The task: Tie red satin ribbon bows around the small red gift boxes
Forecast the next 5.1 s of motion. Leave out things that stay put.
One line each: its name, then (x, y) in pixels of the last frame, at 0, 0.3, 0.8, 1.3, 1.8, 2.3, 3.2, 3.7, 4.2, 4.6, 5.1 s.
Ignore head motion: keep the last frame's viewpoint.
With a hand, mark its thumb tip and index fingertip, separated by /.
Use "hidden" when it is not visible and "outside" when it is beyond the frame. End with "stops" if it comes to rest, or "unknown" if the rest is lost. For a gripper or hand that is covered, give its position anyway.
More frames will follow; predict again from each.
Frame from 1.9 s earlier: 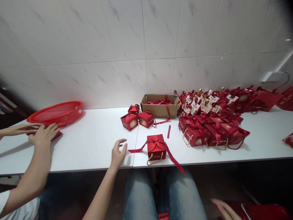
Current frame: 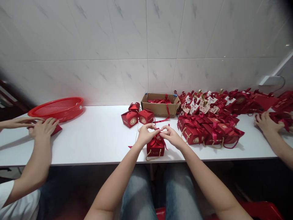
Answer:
left hand: (161, 130)/(158, 130) (152, 130)/(150, 129) (151, 136)/(146, 142) (158, 123)/(159, 126) (154, 136)/(152, 138) (154, 136)/(154, 137) (155, 137)/(154, 136) (155, 136)/(153, 136) (154, 135)/(156, 136) (156, 138)/(155, 135) (157, 137)/(158, 135)
right hand: (160, 134)/(158, 131) (158, 135)/(157, 136) (158, 134)/(157, 136) (155, 137)/(155, 140) (156, 136)/(155, 137) (156, 138)/(154, 138) (156, 135)/(155, 136) (157, 137)/(153, 135) (155, 136)/(156, 139) (156, 134)/(155, 137) (161, 131)/(157, 136)

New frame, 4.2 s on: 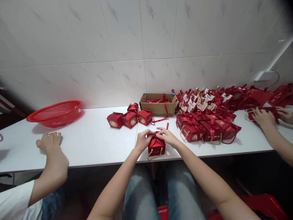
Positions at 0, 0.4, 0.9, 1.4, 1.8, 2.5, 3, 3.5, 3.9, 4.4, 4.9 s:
left hand: (153, 134)/(155, 135) (155, 137)/(155, 134) (156, 136)/(157, 134) (153, 135)/(155, 135) (154, 135)/(157, 135) (151, 136)/(154, 136) (152, 138)/(155, 136) (157, 133)/(155, 137) (159, 136)/(153, 137) (158, 137)/(153, 139) (156, 135)/(151, 138)
right hand: (154, 135)/(156, 138) (155, 133)/(155, 136) (160, 130)/(157, 135) (164, 137)/(160, 132) (159, 133)/(156, 130) (163, 136)/(155, 137) (162, 138)/(155, 134) (163, 135)/(160, 134) (162, 132)/(161, 133) (163, 134)/(164, 135) (160, 136)/(162, 135)

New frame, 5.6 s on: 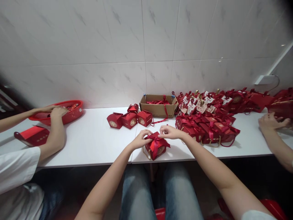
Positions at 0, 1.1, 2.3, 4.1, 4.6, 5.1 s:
red gift box with gold rope handles: (155, 147) (155, 149) (156, 152) (241, 130) stops
left hand: (152, 140)/(152, 139) (156, 139)/(149, 142) (157, 141)/(148, 144) (136, 148)/(140, 143) stops
right hand: (158, 137)/(163, 137) (156, 137)/(160, 135) (163, 131)/(165, 135) (263, 120)/(269, 122) unknown

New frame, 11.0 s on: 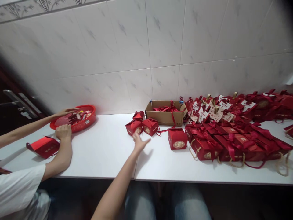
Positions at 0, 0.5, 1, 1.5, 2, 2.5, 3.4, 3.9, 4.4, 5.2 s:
small red box with gold emblem: (134, 128) (140, 136) (147, 147) (168, 143) (168, 143) (168, 143) (160, 128) (161, 126) (161, 126) (157, 125)
small red box with gold emblem: (150, 126) (150, 126) (150, 126) (151, 126) (144, 147) (149, 144) (147, 127) (148, 126) (148, 126) (146, 125)
small red box with gold emblem: (139, 116) (139, 116) (139, 116) (139, 116) (139, 116) (139, 116) (139, 116) (139, 116) (139, 118) (134, 124)
small red box with gold emblem: (177, 139) (177, 139) (177, 139) (182, 138) (183, 137) (183, 137) (174, 128) (174, 126) (174, 127) (170, 126)

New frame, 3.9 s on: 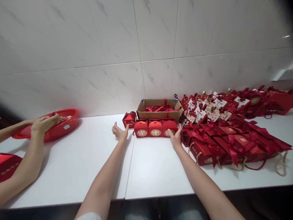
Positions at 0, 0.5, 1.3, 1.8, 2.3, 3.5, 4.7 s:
small red box with gold emblem: (129, 120) (130, 120) (124, 129) (125, 129) (126, 128) (126, 127) (127, 133)
left hand: (129, 124)/(119, 122) (131, 121)/(122, 116) (122, 133)/(119, 128) (117, 129)/(124, 125) (122, 129)/(124, 126) (127, 134)/(123, 125) (119, 128)/(125, 125)
right hand: (169, 130)/(180, 123) (171, 129)/(179, 123) (170, 131)/(172, 124) (174, 129)/(175, 122) (173, 128)/(172, 123) (175, 128)/(176, 121) (178, 126)/(176, 121)

